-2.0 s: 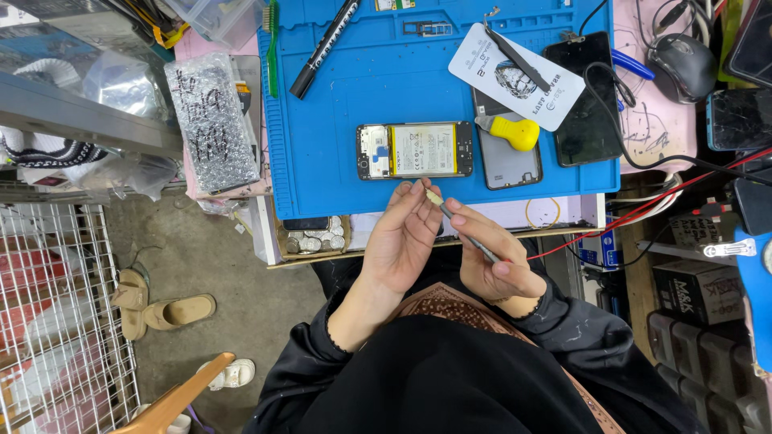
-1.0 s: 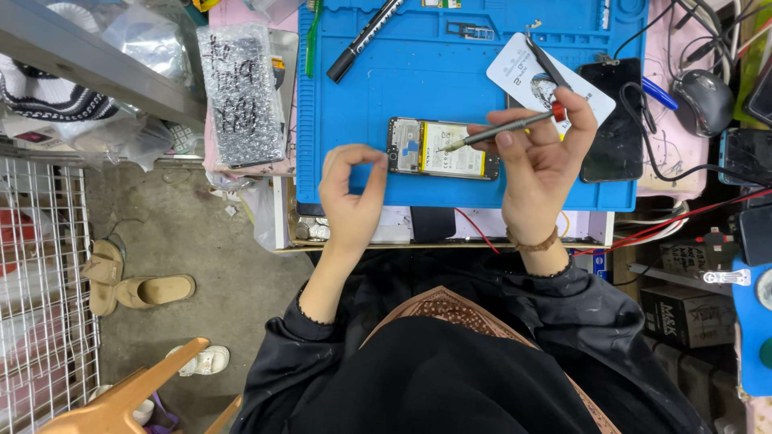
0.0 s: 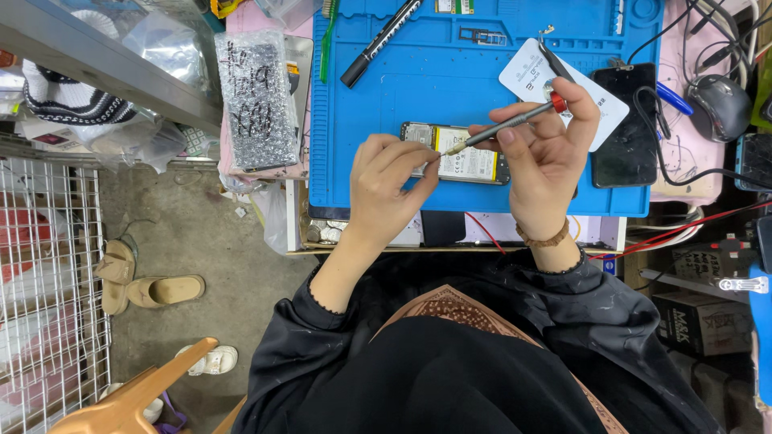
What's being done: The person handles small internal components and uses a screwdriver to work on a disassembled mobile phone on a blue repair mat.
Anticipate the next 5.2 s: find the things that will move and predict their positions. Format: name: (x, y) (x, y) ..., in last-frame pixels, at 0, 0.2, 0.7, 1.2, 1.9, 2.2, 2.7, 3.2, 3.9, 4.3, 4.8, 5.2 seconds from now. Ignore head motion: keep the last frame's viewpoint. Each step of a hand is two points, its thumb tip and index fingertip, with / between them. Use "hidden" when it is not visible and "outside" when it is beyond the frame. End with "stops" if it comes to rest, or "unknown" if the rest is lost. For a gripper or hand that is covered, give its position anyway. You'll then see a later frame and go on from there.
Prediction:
red-capped precision screwdriver: (507, 125) (506, 131) (499, 147) (488, 154) (499, 105) (467, 88) (456, 90) (449, 91) (434, 91) (447, 85) (475, 96) (458, 98)
left hand: (435, 164)/(433, 155) (435, 165)/(433, 156) (437, 167)/(436, 158) (433, 165)/(429, 157) (424, 177)/(418, 153) (425, 176)/(419, 152) (423, 174)/(417, 151) (423, 173)/(418, 151) (421, 173)/(417, 152) (430, 112)/(425, 104) (445, 119)/(438, 108) (433, 135)/(435, 105)
right hand: (507, 129)/(555, 89) (506, 136)/(558, 98) (494, 157)/(540, 123) (481, 164)/(519, 136) (496, 114)/(542, 74) (471, 99)/(504, 60) (464, 102)/(490, 65) (457, 104)/(480, 67) (441, 102)/(444, 67) (433, 107)/(425, 76) (434, 101)/(449, 69) (450, 104)/(452, 75)

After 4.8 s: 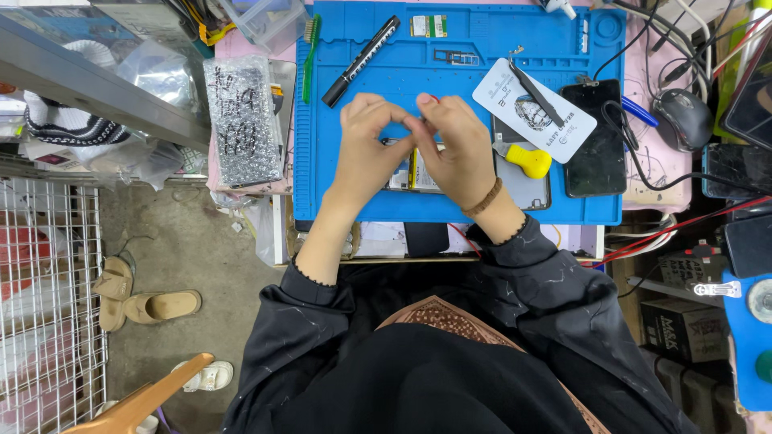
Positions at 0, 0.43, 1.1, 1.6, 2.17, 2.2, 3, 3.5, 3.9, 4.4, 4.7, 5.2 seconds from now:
opened phone with white battery: (425, 171) (425, 171) (413, 166) (413, 170) (423, 169) (423, 169) (408, 159) (419, 170) (417, 173) (407, 197) (406, 188) (418, 178)
red-capped precision screwdriver: (425, 117) (417, 117) (397, 118) (420, 131) (489, 136) (481, 137) (474, 116) stops
dark purple phone back cover: (522, 172) (522, 172) (522, 172) (522, 172) (516, 174) (516, 174) (509, 176) (556, 146) (553, 135) (424, 171) (420, 166) (423, 173)
left hand: (419, 136)/(412, 126) (409, 151)/(409, 124) (393, 202)/(391, 121) (394, 202)/(383, 125) (392, 196)/(383, 131) (393, 195)/(383, 129) (352, 147)/(366, 96) (370, 146)/(391, 112) (366, 151)/(394, 112) (363, 164)/(400, 116) (365, 157)/(399, 113) (379, 159)/(402, 116)
right hand: (405, 120)/(414, 91) (422, 122)/(421, 96) (400, 129)/(395, 103) (404, 125)/(422, 102) (480, 144)/(482, 120) (478, 147)/(480, 121) (489, 215)/(512, 201) (558, 185)/(574, 180) (594, 178)/(597, 167) (475, 188)/(463, 168) (445, 216)/(454, 168) (436, 232)/(439, 180)

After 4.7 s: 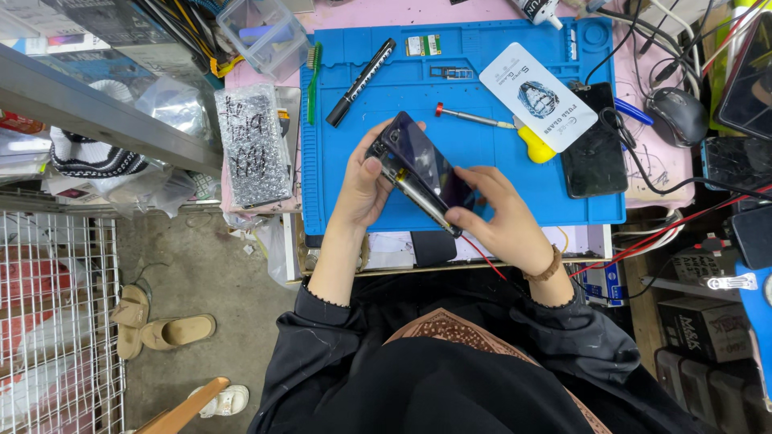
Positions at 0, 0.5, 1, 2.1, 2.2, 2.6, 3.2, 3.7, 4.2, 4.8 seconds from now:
opened phone with white battery: (413, 189) (423, 180) (424, 181) (424, 190) (427, 192) (451, 179) (249, 144) stops
opened phone with green battery sticker: (592, 142) (592, 142) (592, 142) (592, 142) (592, 142) (592, 142) (599, 133) (610, 144) (548, 161) (447, 160)
left hand: (372, 162)/(402, 121) (385, 164)/(405, 124) (388, 170)/(400, 134) (402, 126)/(415, 130) (405, 129)/(418, 132) (432, 165)/(432, 159) (223, 125)/(217, 119) (359, 148)/(339, 122) (380, 158)/(374, 142) (378, 167)/(383, 150)
right hand: (452, 216)/(457, 169) (444, 231)/(444, 181) (453, 215)/(447, 178) (442, 215)/(433, 206) (445, 215)/(436, 205) (459, 213)/(452, 200) (575, 187)/(593, 168) (601, 180)/(648, 157) (574, 196)/(581, 161) (480, 199)/(463, 183)

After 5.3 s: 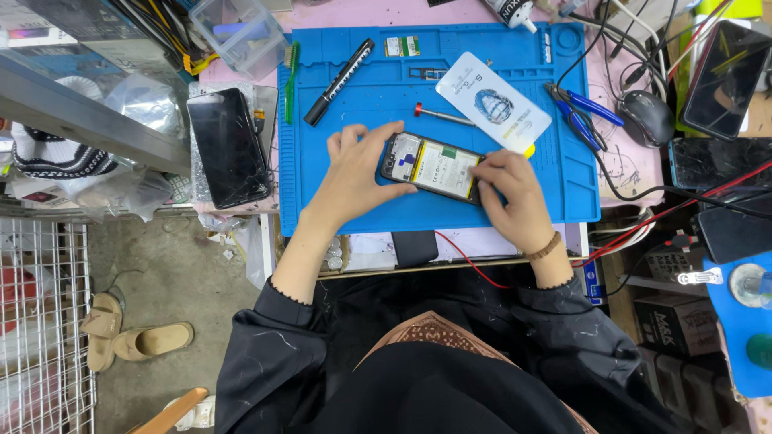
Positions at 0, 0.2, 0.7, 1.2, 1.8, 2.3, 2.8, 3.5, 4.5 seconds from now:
opened phone with green battery sticker: (434, 168) (431, 172) (421, 171) (418, 170) (421, 160) (427, 159) (411, 115) (389, 129) (394, 129)
left hand: (413, 195)/(401, 124) (403, 206)/(389, 133) (396, 208)/(376, 133) (398, 206)/(369, 149) (383, 170)/(379, 155) (380, 169)/(384, 157) (386, 121)/(381, 97) (370, 118)/(372, 96) (375, 117)/(382, 99)
right hand: (484, 186)/(472, 172) (497, 180)/(487, 161) (467, 161)/(466, 140) (472, 146)/(469, 143) (460, 167)/(457, 151) (480, 163)/(472, 141) (462, 161)/(459, 147) (467, 198)/(475, 193) outside

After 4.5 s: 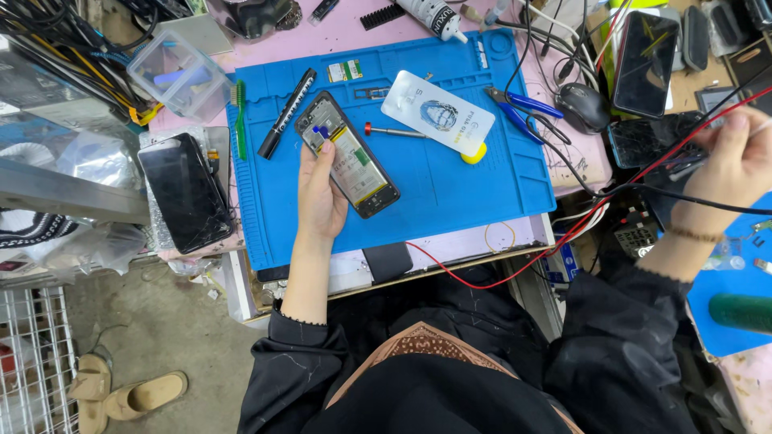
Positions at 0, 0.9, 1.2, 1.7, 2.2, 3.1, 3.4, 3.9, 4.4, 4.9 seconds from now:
opened phone with green battery sticker: (347, 154) (378, 204) (397, 223) (407, 225) (410, 215) (359, 181) stops
thin translucent strip tool: (712, 124) (518, 172) (520, 178) (521, 182) (520, 164) hidden hidden hidden hidden hidden
left hand: (328, 145)/(332, 127) (374, 180)/(385, 159) (393, 196)/(407, 174) (401, 198)/(412, 176) (407, 195)/(402, 174) (351, 160)/(350, 145) stops
right hand: (742, 122)/(722, 120) (457, 188)/(438, 199) (464, 194)/(439, 199) (465, 194)/(443, 195) (464, 170)/(445, 176) (563, 238)/(554, 243) (406, 153)/(399, 145) (391, 141)/(389, 143) (382, 136)/(380, 130) (387, 133)/(380, 128)

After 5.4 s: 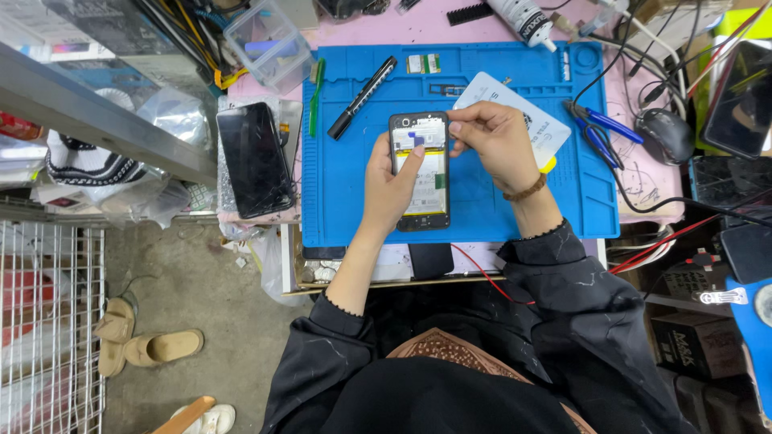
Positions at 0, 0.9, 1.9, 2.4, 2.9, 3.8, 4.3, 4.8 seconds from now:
opened phone with green battery sticker: (420, 171) (415, 169) (403, 181) (403, 125) (411, 135) (420, 135) (410, 130) (408, 130)
yellow-handled pry tool: (549, 164) (549, 164) (549, 164) (549, 164) (549, 164) (549, 164) (543, 167) (572, 177)
small SIM card tray: (454, 117) (478, 113) hidden hidden hidden hidden hidden hidden
left hand: (419, 150)/(415, 137) (411, 146)/(408, 135) (390, 146)/(399, 121) (435, 158)/(408, 114) (438, 162)/(411, 119) (447, 167)/(412, 110) (439, 156)/(405, 119) (435, 153)/(402, 119)
right hand: (454, 126)/(447, 116) (489, 112)/(474, 100) (435, 155)/(417, 140) (443, 164)/(447, 148) (451, 188)/(442, 169) (453, 187)/(446, 172) (530, 175)/(555, 159) (551, 184)/(564, 164)

